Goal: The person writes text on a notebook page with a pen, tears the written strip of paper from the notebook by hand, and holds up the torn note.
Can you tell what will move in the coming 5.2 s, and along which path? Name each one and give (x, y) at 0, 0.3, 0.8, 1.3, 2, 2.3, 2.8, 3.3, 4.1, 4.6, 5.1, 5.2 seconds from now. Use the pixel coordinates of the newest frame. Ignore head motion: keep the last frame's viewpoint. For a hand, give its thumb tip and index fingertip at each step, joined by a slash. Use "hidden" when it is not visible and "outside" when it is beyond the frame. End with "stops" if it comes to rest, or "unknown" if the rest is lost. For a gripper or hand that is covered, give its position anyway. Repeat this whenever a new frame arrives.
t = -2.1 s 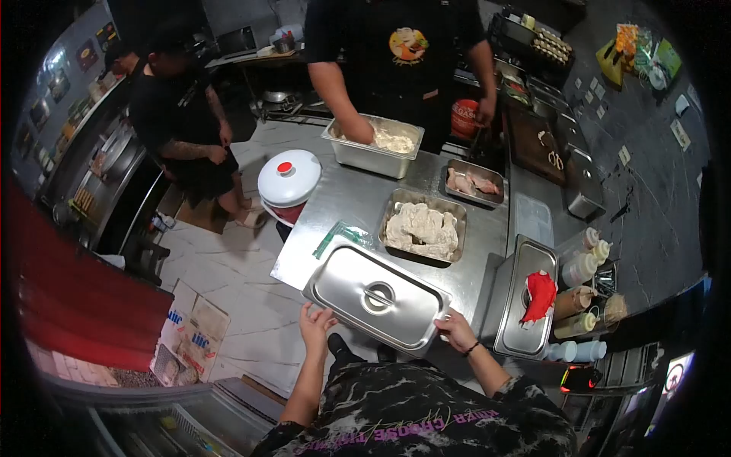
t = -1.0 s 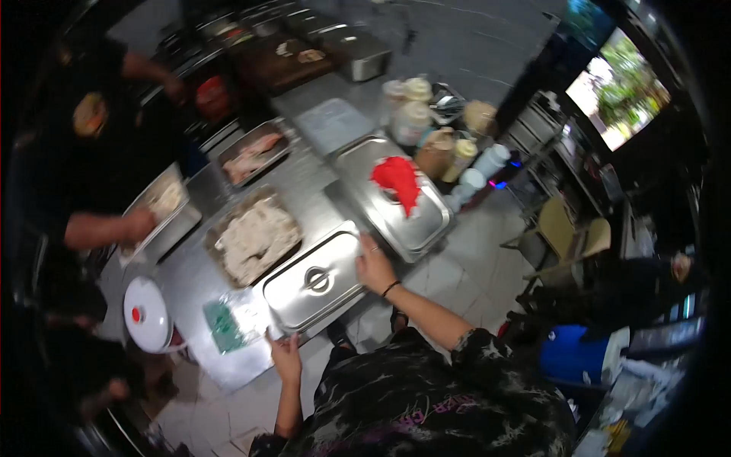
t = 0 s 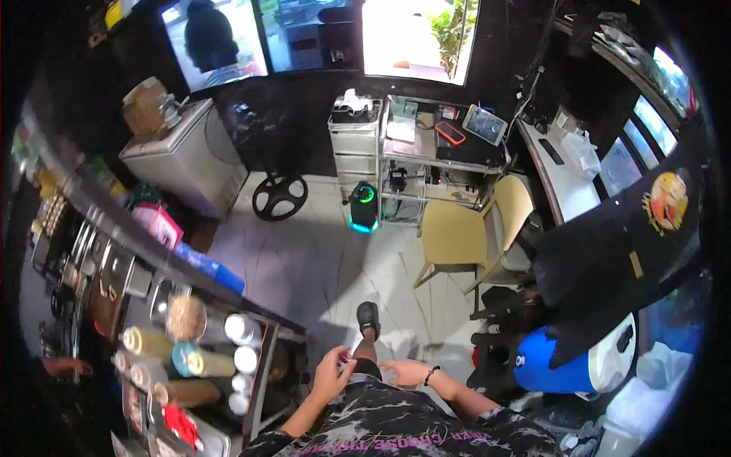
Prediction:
spiral notebook with lined pages: (401, 127) (401, 127) (401, 127) (401, 123) (373, 91) (344, 88) (343, 98) (350, 96) (354, 93) (378, 73) (388, 61) (394, 63)
clear ballpoint pen with blue end: hidden hidden hidden hidden hidden hidden hidden (401, 78) (398, 73) (407, 46) (402, 52) (409, 54)
left hand: (354, 362)/(347, 350) (366, 234)/(366, 224) (344, 158)/(341, 153) (359, 119)/(354, 116) (365, 92)/(370, 96) (342, 96)/(342, 94) (345, 103)/(340, 107) (350, 101)/(346, 105) (355, 97)/(350, 102) (372, 77)/(374, 79) (378, 67)/(389, 70) (382, 69)/(393, 72)
right hand: (391, 387)/(379, 369) (396, 278)/(392, 269) (397, 142)/(395, 143) (395, 129)/(394, 131) (383, 100)/(384, 103) (399, 96)/(401, 95) (401, 84)/(403, 84) (404, 74)/(404, 75) (403, 68)/(404, 69) (412, 44)/(415, 43) (392, 54)/(396, 50) (400, 56)/(404, 53)

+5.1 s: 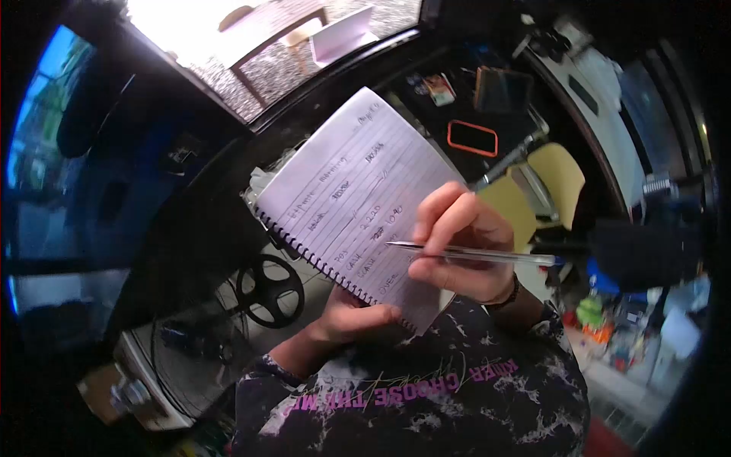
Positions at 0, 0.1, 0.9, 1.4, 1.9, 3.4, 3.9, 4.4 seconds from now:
spiral notebook with lined pages: (360, 211) (384, 202) (536, 353) (574, 389) (581, 395) (613, 321) (605, 331) (612, 356)
clear ballpoint pen with blue end: (474, 252) (518, 258) (573, 385) (579, 413) (580, 414) (594, 371) (592, 381) (607, 393)
left hand: (389, 313)/(399, 253) (402, 304)/(416, 253) (495, 412)/(530, 392) (540, 431)/(564, 407) (557, 421)/(580, 407) (616, 270)/(628, 237) (620, 266)/(638, 259) (610, 348)/(616, 323)
right hand: (420, 261)/(434, 249) (462, 261)/(482, 247) (563, 379)/(553, 350) (575, 414)/(572, 385) (570, 418)/(575, 390) (593, 352)/(594, 343) (598, 360)/(597, 352) (607, 378)/(609, 364)

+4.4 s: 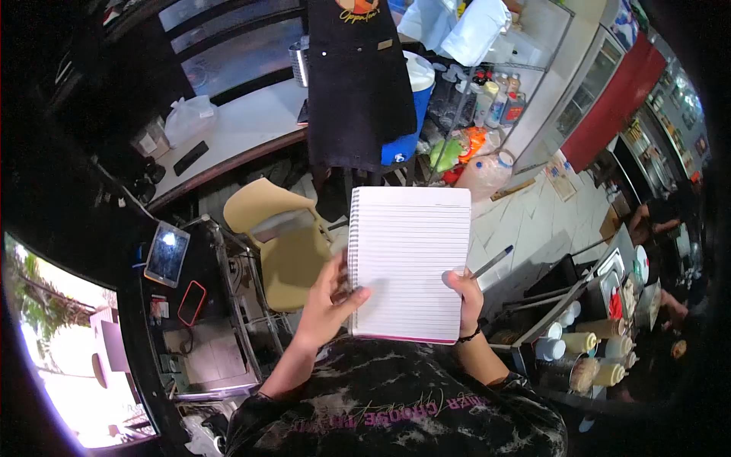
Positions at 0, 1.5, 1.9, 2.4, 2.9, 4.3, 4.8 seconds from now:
spiral notebook with lined pages: (409, 263) (276, 300) (251, 308) (234, 306) stops
clear ballpoint pen with blue end: (489, 264) (359, 327) (297, 355) (283, 357) (280, 359) (299, 357) (303, 350)
left hand: (370, 291)/(351, 252) (295, 380)/(318, 365) (265, 388)/(284, 387) (250, 388)/(254, 388) (245, 389)/(255, 385) (248, 384)/(268, 355) (247, 385)/(268, 354)
right hand: (450, 273)/(433, 257) (288, 354)/(319, 348) (247, 369)/(265, 358) (236, 353)/(255, 355) (234, 350)/(252, 358) (247, 341)/(271, 355) (252, 342)/(275, 354)

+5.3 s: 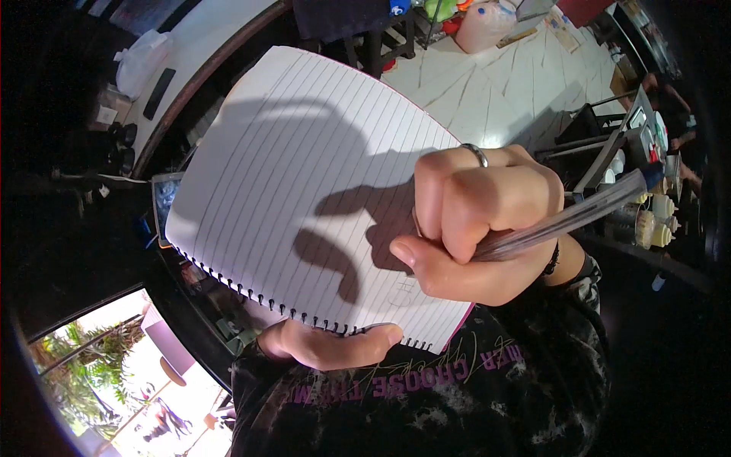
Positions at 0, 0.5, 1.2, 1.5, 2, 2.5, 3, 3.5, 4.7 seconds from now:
spiral notebook with lined pages: (320, 197) (318, 193) (323, 194) (323, 192) (320, 192) (319, 197) (315, 192) (314, 194) (650, 222)
clear ballpoint pen with blue end: (548, 228) (551, 212) (558, 210) (572, 223) (577, 225) (571, 203) (575, 217) (580, 227) (652, 275)
left hand: (385, 328)/(409, 257) (385, 359)/(398, 338) (385, 353)/(409, 312) (389, 317)/(412, 260) (371, 362)/(392, 319) (365, 368)/(388, 318) (362, 368)/(383, 313) (359, 369)/(380, 309) (596, 256)/(609, 171)
right hand: (398, 245)/(475, 252) (404, 236)/(482, 242) (417, 240)/(494, 246) (421, 248)/(504, 251) (433, 244)/(510, 249) (429, 243)/(508, 236) (425, 241)/(506, 241) (437, 244)/(513, 248) (646, 288)/(649, 263)

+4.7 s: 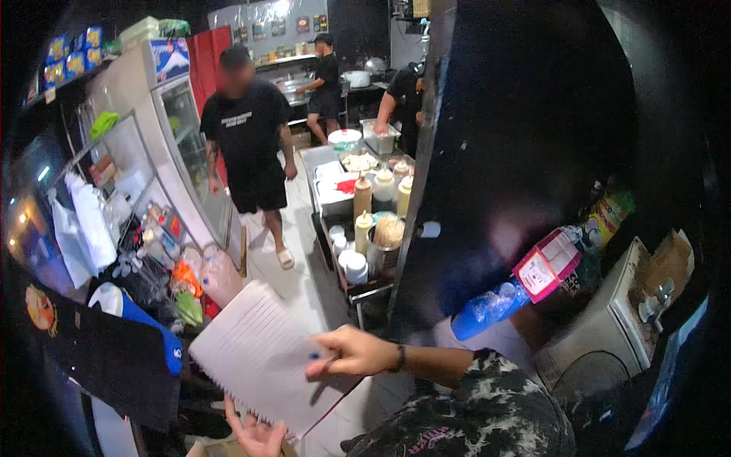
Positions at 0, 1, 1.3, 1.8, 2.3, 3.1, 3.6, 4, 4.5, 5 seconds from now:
spiral notebook with lined pages: (272, 359) (482, 67) (476, 65) stops
clear ballpoint pen with blue end: (320, 355) (516, 127) (540, 89) (536, 93) stops
left hand: (281, 423)/(233, 392) (491, 112)/(489, 82) (491, 112)/(487, 85) stops
right hand: (320, 375)/(307, 360) (538, 75)/(542, 63) (549, 91)/(530, 82) (515, 89)/(527, 90) (507, 88)/(525, 94) (507, 86)/(523, 95) stops

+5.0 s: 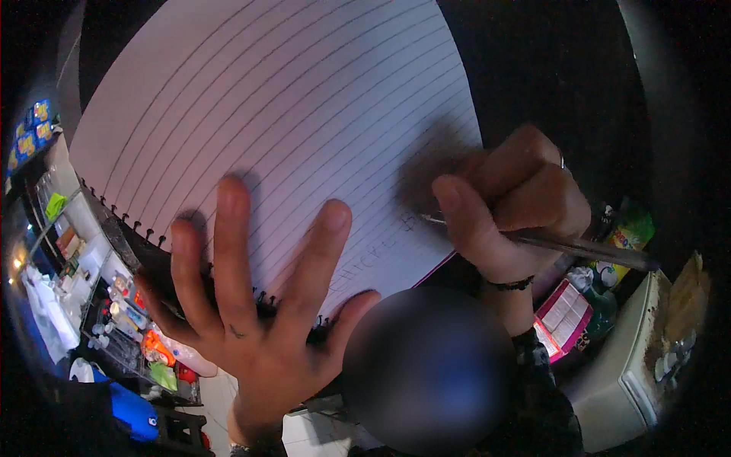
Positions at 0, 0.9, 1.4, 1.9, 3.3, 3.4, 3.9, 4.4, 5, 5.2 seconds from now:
clear ballpoint pen with blue end: (545, 241) (550, 227) (549, 230) (561, 228) (568, 220) (564, 217) (572, 208) (571, 211) (569, 207) (572, 214)
right hand: (434, 180)/(501, 228) (459, 167)/(514, 213) (449, 168)/(507, 216) (477, 151)/(523, 204) (493, 145)/(532, 198) (484, 145)/(525, 196) (498, 142)/(541, 191) (479, 152)/(528, 199) (495, 138)/(537, 192) (487, 133)/(530, 184)

